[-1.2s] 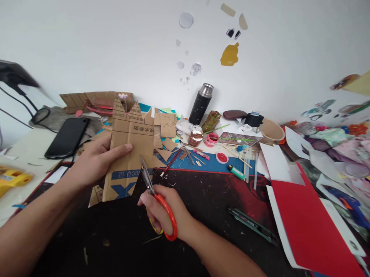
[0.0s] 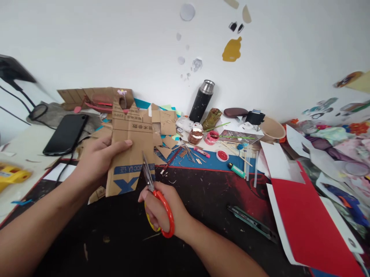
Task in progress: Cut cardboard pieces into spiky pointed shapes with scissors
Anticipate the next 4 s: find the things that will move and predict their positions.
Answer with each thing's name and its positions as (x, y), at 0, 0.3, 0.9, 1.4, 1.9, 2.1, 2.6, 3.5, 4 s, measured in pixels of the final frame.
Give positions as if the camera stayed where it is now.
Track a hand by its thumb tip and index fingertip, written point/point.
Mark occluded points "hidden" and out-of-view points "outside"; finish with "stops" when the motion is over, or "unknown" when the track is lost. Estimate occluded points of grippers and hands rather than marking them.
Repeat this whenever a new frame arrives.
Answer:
spiky brown cardboard piece: (131, 148) (131, 147) (113, 132) (123, 138) (128, 141) (121, 138) (118, 136) (109, 132) (118, 132)
scissors with red and yellow handles: (154, 197) (154, 195) (151, 198) (153, 196) (156, 193) (155, 195) (154, 195) (141, 206) (144, 209)
left hand: (139, 145)/(136, 137) (138, 143)/(135, 136) (115, 129)/(116, 122) (128, 135)/(124, 130) (136, 141)/(131, 136) (129, 139)/(125, 134) (124, 134)/(120, 127) (115, 127)/(112, 121) (124, 131)/(120, 126)
right hand: (138, 192)/(141, 198) (138, 191)/(141, 197) (133, 198)/(135, 204) (135, 193)/(140, 199) (137, 189)/(142, 196) (136, 191)/(142, 197) (137, 193)/(141, 198) (121, 220)/(139, 203) (140, 216)/(146, 201)

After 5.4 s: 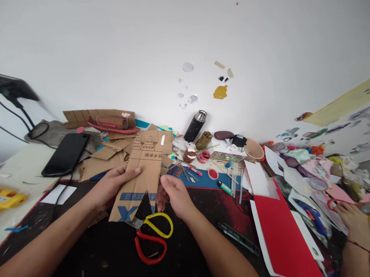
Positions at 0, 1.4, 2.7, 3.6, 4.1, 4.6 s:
spiky brown cardboard piece: (143, 175) (160, 175) (158, 176) (156, 178) (154, 170) (150, 200)
left hand: (147, 170)/(144, 170) (148, 198)/(149, 201) (153, 200)/(149, 205) (150, 181)/(148, 179) (151, 178)/(145, 175) (125, 178)/(136, 176)
right hand: (161, 174)/(157, 190) (158, 187)/(165, 200) (160, 186)/(166, 199) (162, 182)/(164, 196) (156, 186)/(155, 196) (170, 177)/(156, 188)

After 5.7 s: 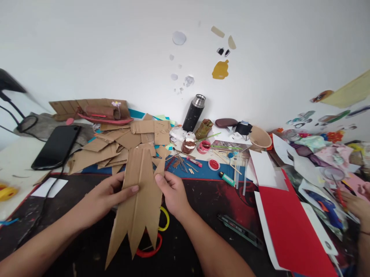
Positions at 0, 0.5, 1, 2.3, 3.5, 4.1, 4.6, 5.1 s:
spiky brown cardboard piece: (139, 202) (136, 207) (136, 213) (139, 202) (136, 205) (136, 211) (136, 212) (134, 206)
left hand: (138, 184)/(142, 178) (115, 194)/(137, 182) (114, 202)/(145, 182) (138, 174)/(138, 176) (136, 177)/(136, 180) (141, 183)/(141, 185) (141, 183)/(141, 187) (135, 176)/(132, 180)
right hand: (156, 175)/(156, 187) (152, 181)/(153, 194) (148, 183)/(148, 196) (153, 176)/(152, 184) (147, 182)/(145, 186) (169, 165)/(160, 177) stops

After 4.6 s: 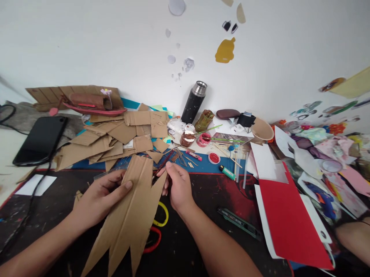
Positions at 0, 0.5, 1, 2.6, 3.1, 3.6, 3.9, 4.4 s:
spiky brown cardboard piece: (132, 210) (129, 205) (129, 206) (124, 214) (125, 217) (129, 214) (131, 204) (124, 199)
left hand: (136, 180)/(137, 183) (129, 173)/(128, 176) (134, 176)/(130, 176) (92, 183)/(132, 190) (91, 188)/(128, 194) unknown
right hand: (166, 160)/(158, 175) (167, 161)/(156, 174) (152, 168)/(156, 182) (142, 183)/(138, 189) (139, 184)/(137, 194) (140, 180)/(142, 193) (148, 174)/(145, 181) (141, 181)/(145, 187)

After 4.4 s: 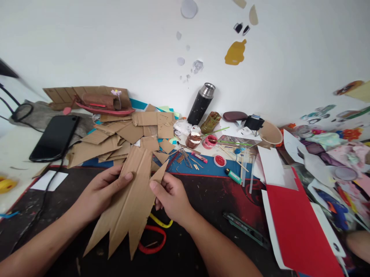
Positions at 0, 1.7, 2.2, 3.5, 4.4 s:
spiky brown cardboard piece: (132, 199) (140, 181) (142, 159) (135, 162) (130, 156)
right hand: (149, 181)/(151, 188) (172, 160)/(171, 174) (167, 165)/(156, 185) (160, 170)/(153, 193) (151, 176)/(141, 188)

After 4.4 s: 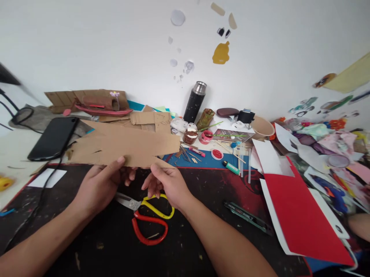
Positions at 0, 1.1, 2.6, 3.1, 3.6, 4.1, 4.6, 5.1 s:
spiky brown cardboard piece: (130, 145) (145, 160) (152, 154) (154, 150) (153, 154) (149, 161) (149, 161) (144, 163)
right hand: (151, 163)/(141, 179) (153, 164)/(153, 172) (156, 166)/(153, 170) (154, 166)/(152, 173) (158, 161)/(153, 169) (157, 160)/(152, 169) (157, 160)/(152, 169) (153, 164)/(149, 174)

